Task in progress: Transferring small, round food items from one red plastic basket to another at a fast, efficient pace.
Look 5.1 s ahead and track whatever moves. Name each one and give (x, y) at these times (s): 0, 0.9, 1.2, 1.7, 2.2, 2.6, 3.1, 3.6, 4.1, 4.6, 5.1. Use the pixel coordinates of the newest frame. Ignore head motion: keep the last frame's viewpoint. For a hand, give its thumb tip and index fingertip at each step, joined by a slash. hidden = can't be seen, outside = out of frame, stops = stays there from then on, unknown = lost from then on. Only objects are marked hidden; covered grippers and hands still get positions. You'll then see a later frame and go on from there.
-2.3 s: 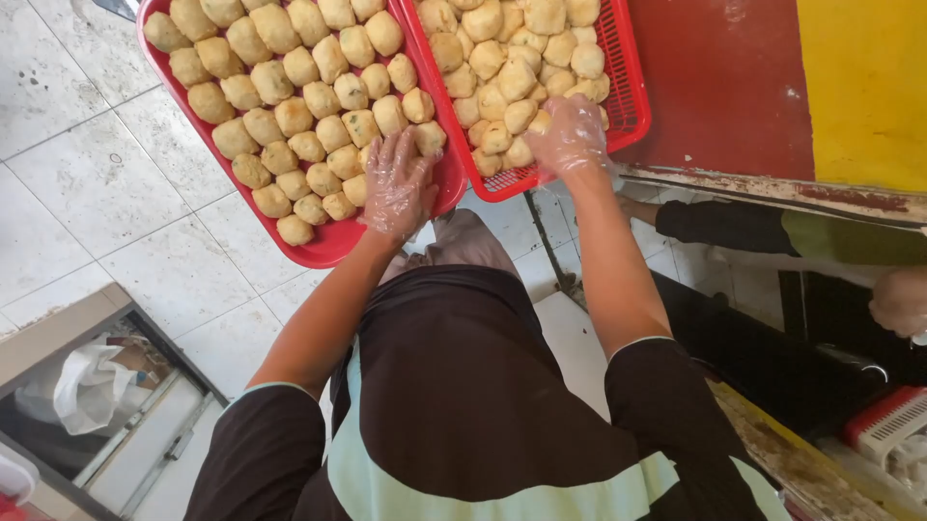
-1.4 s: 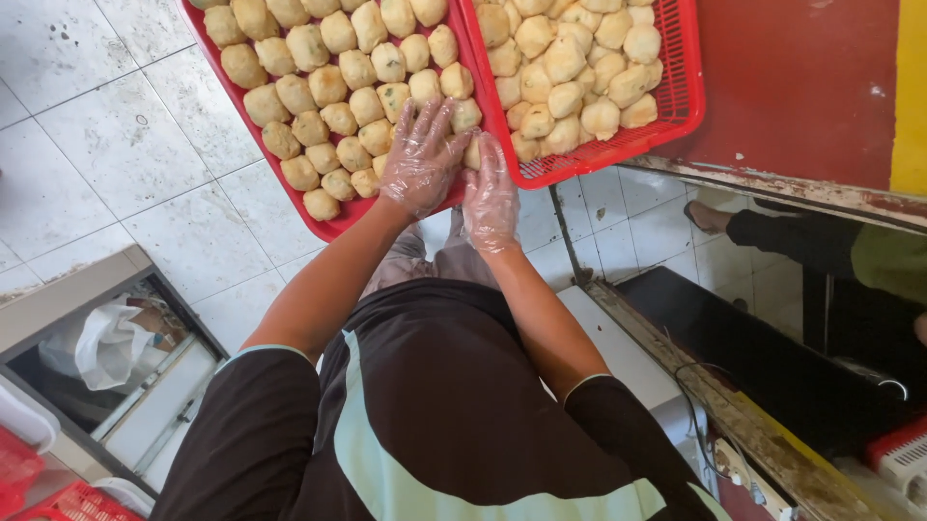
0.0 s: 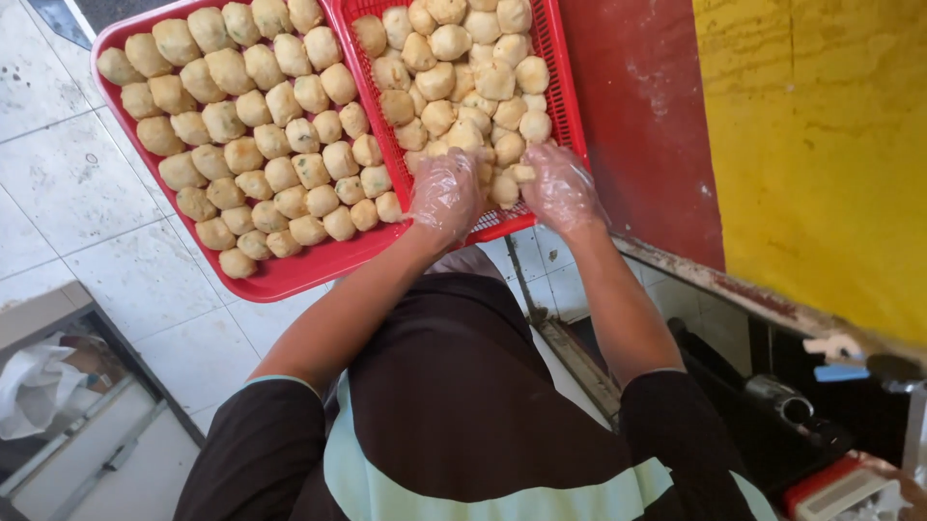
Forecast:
round golden dough ball: (523, 174) (335, 265) (320, 258) (305, 256) (280, 273) stops
round golden dough ball: hidden hidden hidden hidden hidden hidden (425, 219) (274, 288) (272, 292) (277, 287) hidden
round golden dough ball: hidden hidden hidden hidden hidden hidden (470, 208) (323, 269) (328, 262) (312, 269) hidden
left hand: (485, 190)/(460, 152) (271, 290)/(239, 275) (280, 303)/(246, 285) (247, 303)/(227, 289) (273, 296)/(233, 281) (442, 213)/(446, 205) (456, 220)/(443, 193) (302, 275)/(283, 276) (308, 292)/(282, 286) (303, 293)/(282, 277) (344, 270)/(320, 259)
right hand: (531, 182)/(528, 167) (296, 293)/(297, 263) (284, 296)/(278, 263) (267, 298)/(265, 272) (375, 244)/(386, 234) (446, 231)/(461, 207) (458, 217)/(475, 187) (317, 280)/(320, 245) (342, 268)/(330, 248) (321, 278)/(307, 261) (439, 166)/(467, 148)

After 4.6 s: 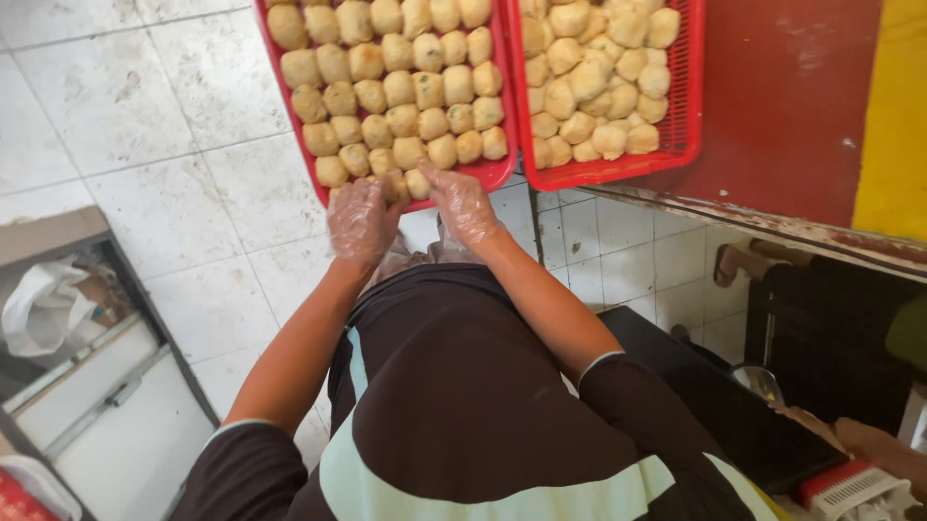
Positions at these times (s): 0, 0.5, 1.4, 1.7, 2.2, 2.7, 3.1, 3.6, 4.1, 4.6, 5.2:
round golden dough ball: hidden (589, 79) (457, 178) (455, 177) (454, 177) hidden hidden hidden hidden hidden hidden
round golden dough ball: hidden hidden hidden hidden hidden (565, 108) (521, 189) (480, 173) (480, 174) hidden hidden
left hand: (404, 207)/(384, 188) (460, 183)/(446, 164) (450, 196)/(442, 163) (450, 199)/(448, 154) (437, 194)/(448, 151) (482, 159)/(482, 128) (481, 157)/(485, 118) (474, 143)/(483, 127) (458, 150)/(473, 130) (516, 135)/(516, 127) (511, 146)/(517, 123)
right hand: (424, 194)/(416, 172) (573, 89)/(604, 74) (452, 200)/(457, 166) (443, 196)/(450, 166) (451, 200)/(460, 172) (560, 121)/(573, 100) (523, 185)/(508, 181) (481, 186)/(496, 157) (488, 195)/(489, 164) (564, 158)/(546, 154) (571, 156)/(563, 154)

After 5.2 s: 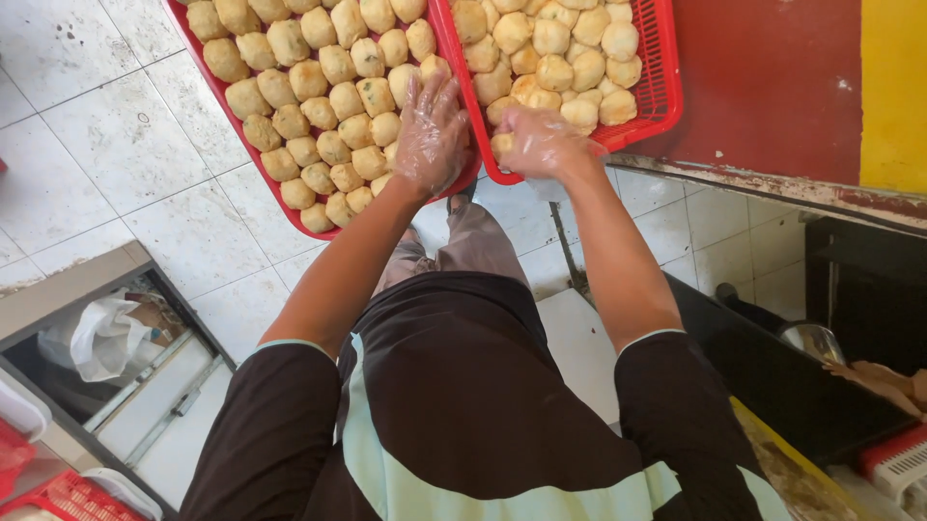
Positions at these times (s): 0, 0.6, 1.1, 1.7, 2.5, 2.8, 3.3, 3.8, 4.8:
round golden dough ball: (504, 146) (468, 185) (461, 161) stops
round golden dough ball: hidden hidden hidden hidden outside outside outside (246, 17) outside
left hand: (462, 140)/(463, 117) (466, 173)/(466, 145) (448, 177)/(457, 149) (420, 102)/(369, 33) outside outside outside outside outside
right hand: (508, 149)/(506, 146) (464, 185)/(466, 170) (459, 176)/(461, 157) (528, 122)/(542, 109) outside outside outside outside outside

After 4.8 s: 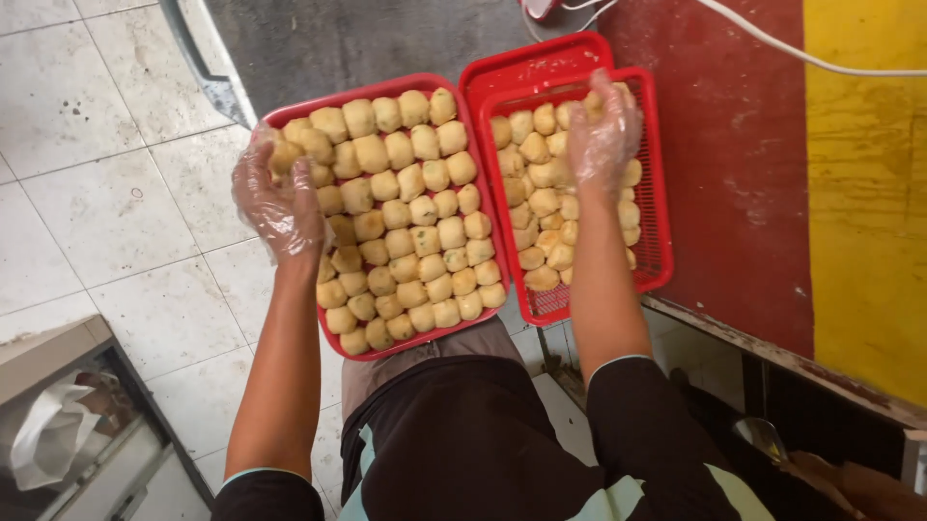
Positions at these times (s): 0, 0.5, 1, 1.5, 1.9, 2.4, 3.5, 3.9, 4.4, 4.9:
round golden dough ball: (595, 103) (478, 167) (354, 142) (348, 142) stops
round golden dough ball: hidden (556, 139) (548, 120) (513, 120) (377, 127) stops
round golden dough ball: hidden hidden hidden hidden hidden hidden (535, 112) (407, 127) stops
left hand: (301, 160)/(275, 143) (484, 164)/(473, 145) (376, 159)/(346, 127) (350, 153)/(341, 127) (335, 156)/(324, 134) (362, 162)/(336, 108) (400, 160)/(388, 116) (387, 148)/(375, 126) (390, 155)/(377, 114) (319, 157)/(310, 103)
right hand: (579, 109)/(593, 78) (533, 153)/(563, 126) (533, 128)/(553, 110) (523, 120)/(525, 85) (387, 130)/(383, 99) (462, 113)/(459, 96) (524, 116)/(547, 94) (397, 127)/(412, 109) (415, 131)/(422, 106) (577, 152)/(557, 136)

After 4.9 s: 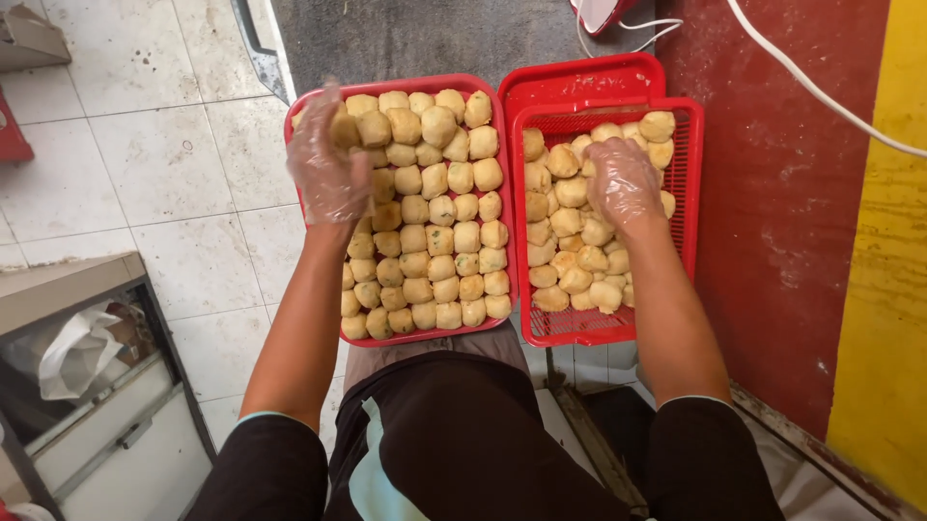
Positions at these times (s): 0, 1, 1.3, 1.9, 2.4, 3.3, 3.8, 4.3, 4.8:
round golden dough ball: (594, 164) (456, 121) (469, 124) stops
round golden dough ball: hidden (648, 126) (648, 126) (660, 127) (448, 230) (317, 169) stops
round golden dough ball: hidden hidden hidden hidden hidden (387, 180) (355, 166) stops
left hand: (339, 143)/(335, 91) (442, 148)/(433, 114) (441, 146)/(433, 91) (445, 213)/(428, 193) (466, 233)/(451, 209) (317, 174)/(295, 174) (319, 177)/(286, 149) (398, 166)/(398, 131) (491, 175)/(495, 145)
right hand: (603, 177)/(586, 157) (448, 97)/(462, 100) (478, 117)/(487, 80) (637, 120)/(664, 121) (590, 160)/(612, 141) (364, 207)/(363, 163) (341, 187)/(337, 160) (451, 231)/(448, 218) (645, 213)/(652, 196)

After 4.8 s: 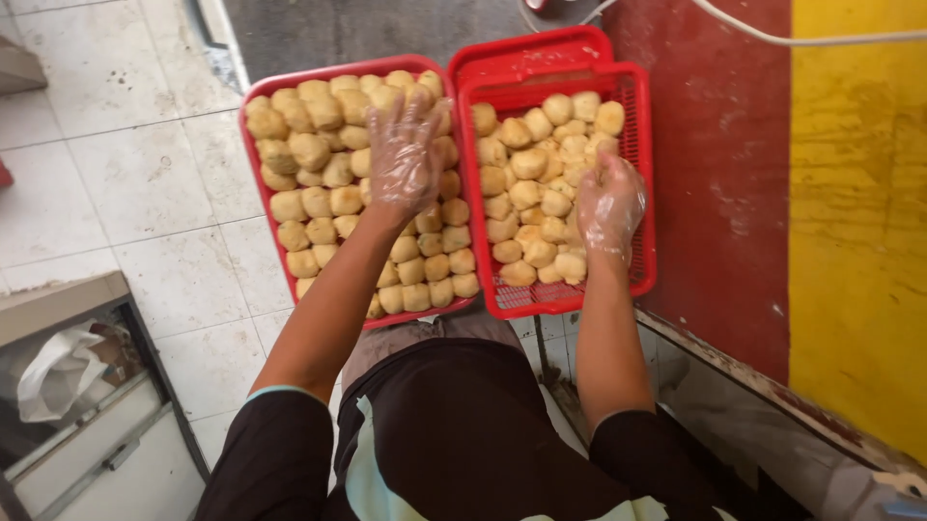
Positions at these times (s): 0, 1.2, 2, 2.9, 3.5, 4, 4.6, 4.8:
round golden dough ball: hidden (383, 162) (335, 150) stops
left hand: (439, 144)/(440, 114) (306, 169)/(289, 145) (212, 178)/(191, 137) (258, 230)/(246, 204) (304, 312)/(296, 295) (367, 328)/(344, 309) (337, 320)/(299, 302) (331, 307)/(295, 291)
right hand: (594, 173)/(600, 156) (364, 163)/(387, 137) (334, 161)/(343, 141) (375, 241)/(377, 227) (426, 299)/(427, 285) (387, 395)/(383, 364) (364, 431)/(377, 401) (360, 411)/(364, 401)

